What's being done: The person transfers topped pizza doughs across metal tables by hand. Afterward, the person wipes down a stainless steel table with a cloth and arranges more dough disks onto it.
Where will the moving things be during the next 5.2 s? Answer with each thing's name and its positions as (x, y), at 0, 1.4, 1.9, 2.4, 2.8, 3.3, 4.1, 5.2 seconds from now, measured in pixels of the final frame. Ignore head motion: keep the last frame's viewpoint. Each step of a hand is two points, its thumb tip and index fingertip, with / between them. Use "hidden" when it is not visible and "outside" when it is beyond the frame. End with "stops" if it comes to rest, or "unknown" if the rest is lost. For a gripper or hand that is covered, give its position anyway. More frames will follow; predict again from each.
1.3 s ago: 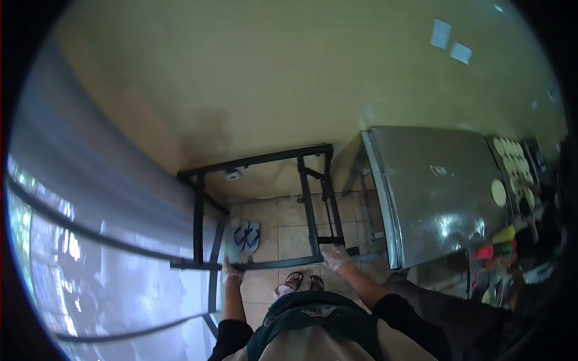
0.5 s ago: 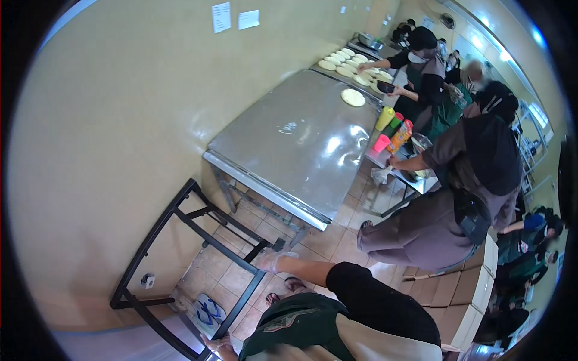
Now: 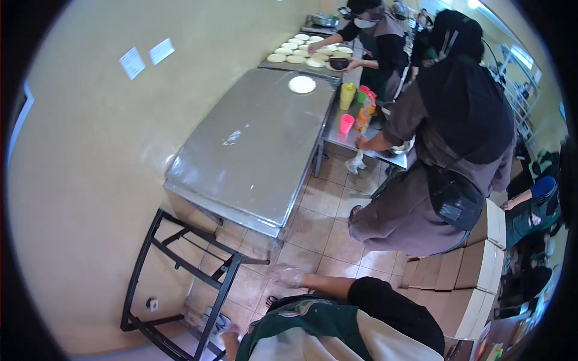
dark gray wiping cloth: hidden hidden hidden hidden hidden (327, 119) (235, 123) (245, 124)
left hand: (218, 331)/(225, 325) (287, 199)/(284, 191) (306, 170)/(295, 156) (308, 164)/(289, 153) (309, 163)/(287, 153) (307, 160)/(285, 152) (260, 186)/(235, 185) (260, 188)/(236, 189)
right hand: (276, 282)/(266, 274) (353, 252)/(355, 252) (336, 189)/(336, 192) (325, 166)/(329, 166) (330, 159)/(333, 163) (328, 111)/(331, 118) (244, 128)/(234, 118) (248, 123)/(250, 120)

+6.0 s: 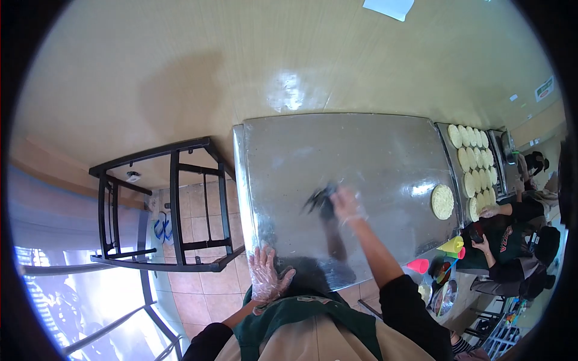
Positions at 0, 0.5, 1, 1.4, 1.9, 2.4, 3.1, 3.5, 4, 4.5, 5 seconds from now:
dark gray wiping cloth: (325, 200) (300, 235) (317, 176) (289, 261) (350, 232) (321, 191) (321, 207) (365, 215) stops
left hand: (292, 273)/(273, 251) (291, 272)/(270, 251) (291, 274)/(267, 252) (283, 281)/(260, 256) (254, 287)/(231, 263) (283, 271)/(257, 252) (297, 239)/(271, 231) (363, 235)/(345, 213) (412, 200)/(405, 195) (441, 176)/(424, 178) (435, 173)/(417, 179)
right hand: (338, 197)/(339, 184) (309, 239)/(303, 220) (326, 184)/(322, 168) (297, 265)/(286, 255) (350, 246)/(355, 239) (339, 200)/(337, 191) (345, 213)/(343, 201) (390, 231)/(394, 217) (460, 228)/(451, 225) (460, 204)/(448, 206) (462, 212)/(449, 203)

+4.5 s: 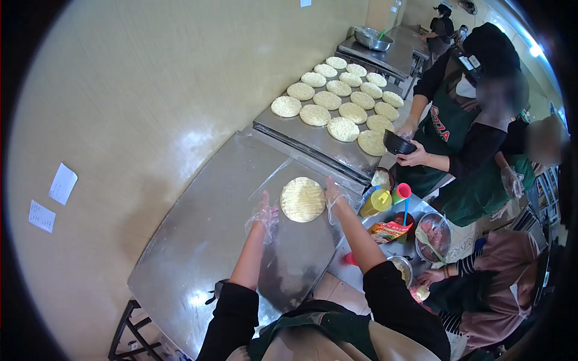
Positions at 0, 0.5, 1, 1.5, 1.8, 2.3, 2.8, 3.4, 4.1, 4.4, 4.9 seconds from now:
round topped pizza dough: (303, 199) (300, 208) (295, 253) (317, 326) (357, 340) (440, 359) (477, 351) (495, 339) (497, 335) (493, 332) (504, 303)
left hand: (264, 191)/(263, 200) (258, 192)/(261, 205) (244, 227)/(258, 232) (251, 299)/(279, 301) (298, 319)/(316, 322) (401, 344)/(392, 339) (430, 336)/(419, 335) (460, 317)/(453, 314) (481, 324)/(473, 318) (480, 321)/(472, 315) (488, 296)/(481, 291)
right hand: (330, 175)/(327, 185) (334, 187)/(304, 199) (331, 239)/(300, 242) (358, 323)/(328, 319) (391, 345)/(370, 336) outside/(451, 358) outside/(481, 353) (491, 343)/(497, 345) (494, 339)/(500, 341) (494, 336)/(497, 335) (504, 306)/(509, 305)

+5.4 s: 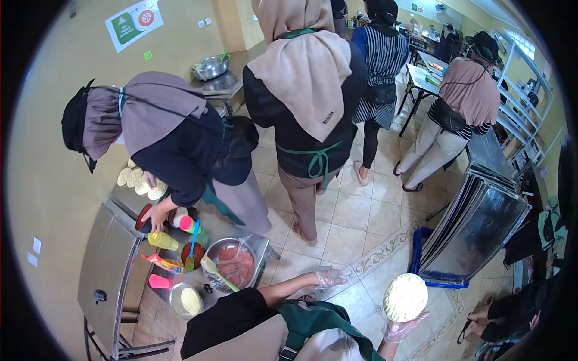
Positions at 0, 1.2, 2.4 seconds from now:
round topped pizza dough: (406, 298) (291, 112) (216, 111)
left hand: (345, 282)/(341, 276) (298, 175)/(298, 171) (293, 185)/(293, 192)
right hand: (413, 312)/(421, 298) (309, 93)/(289, 103) (226, 100)/(216, 107)

